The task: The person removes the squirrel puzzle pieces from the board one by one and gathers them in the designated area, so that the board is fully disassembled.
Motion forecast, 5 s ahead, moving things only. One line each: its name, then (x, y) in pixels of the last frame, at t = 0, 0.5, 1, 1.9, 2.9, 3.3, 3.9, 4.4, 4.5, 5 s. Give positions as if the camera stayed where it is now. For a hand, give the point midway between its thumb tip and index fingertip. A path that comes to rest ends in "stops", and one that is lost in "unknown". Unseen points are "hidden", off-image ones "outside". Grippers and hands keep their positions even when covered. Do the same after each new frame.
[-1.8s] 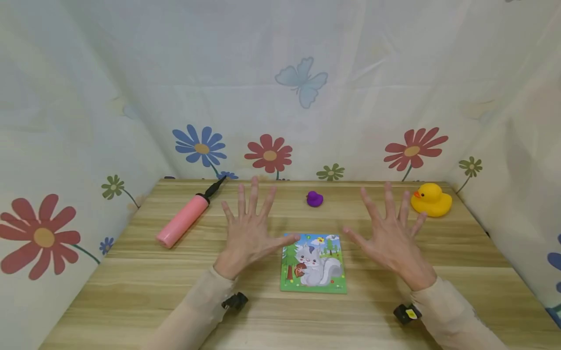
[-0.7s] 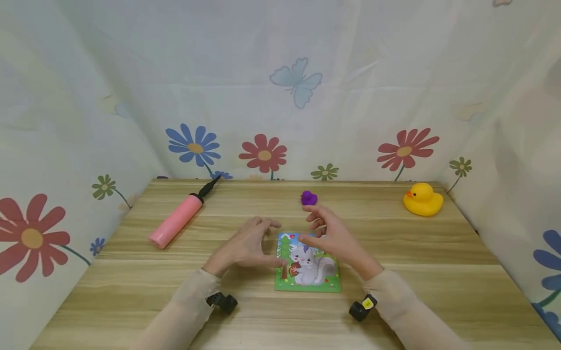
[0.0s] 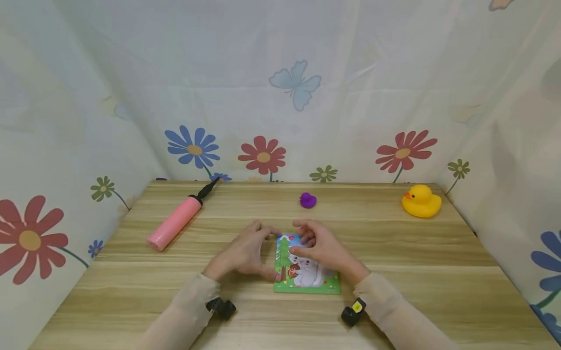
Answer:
right hand: (286, 235) (285, 241) stops

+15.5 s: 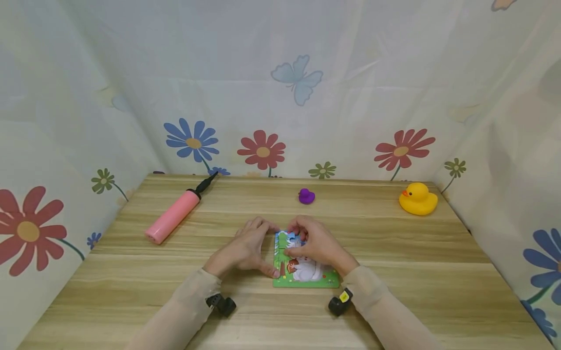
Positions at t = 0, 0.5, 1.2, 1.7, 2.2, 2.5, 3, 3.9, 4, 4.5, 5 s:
puzzle piece with treetop and blue sky: (287, 239) (287, 239) (288, 239) (288, 237) (289, 235) (300, 224) (340, 211) (390, 220) (392, 225) (392, 238) (393, 239)
right hand: (281, 240) (284, 240) (285, 238) (286, 237) (287, 233) (296, 222) (335, 210) (385, 218) (386, 221) (386, 234) (386, 235)

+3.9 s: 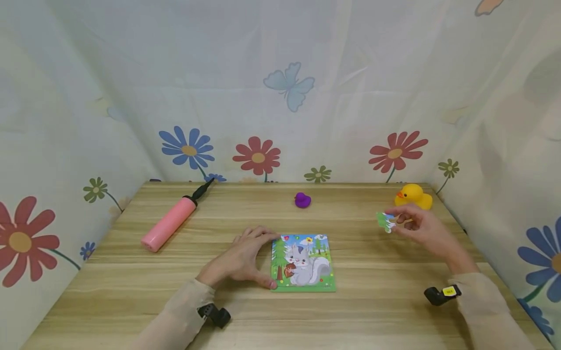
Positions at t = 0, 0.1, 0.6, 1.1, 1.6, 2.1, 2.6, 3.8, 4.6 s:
puzzle piece with treetop and blue sky: (386, 222) (387, 226) (388, 239) stops
right hand: (380, 219) (382, 223) (382, 235) (383, 237) (382, 237) (382, 236) (381, 215) (297, 221) (284, 247)

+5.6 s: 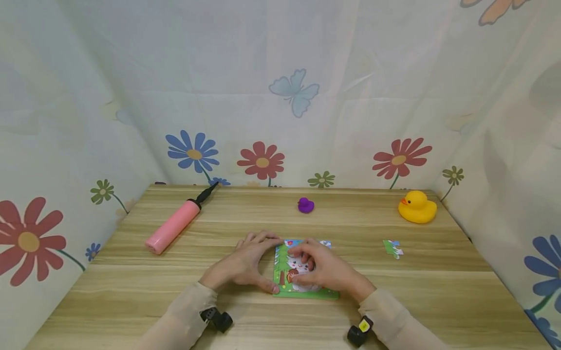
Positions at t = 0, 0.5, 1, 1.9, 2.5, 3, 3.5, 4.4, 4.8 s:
puzzle piece with greenery and squirrel face: (289, 262) (289, 262) (289, 262) (289, 262) (289, 262) (289, 262) (289, 261) (291, 258) (303, 245)
right hand: (284, 264) (283, 268) (284, 268) (285, 266) (284, 264) (284, 263) (284, 262) (286, 259) (298, 245)

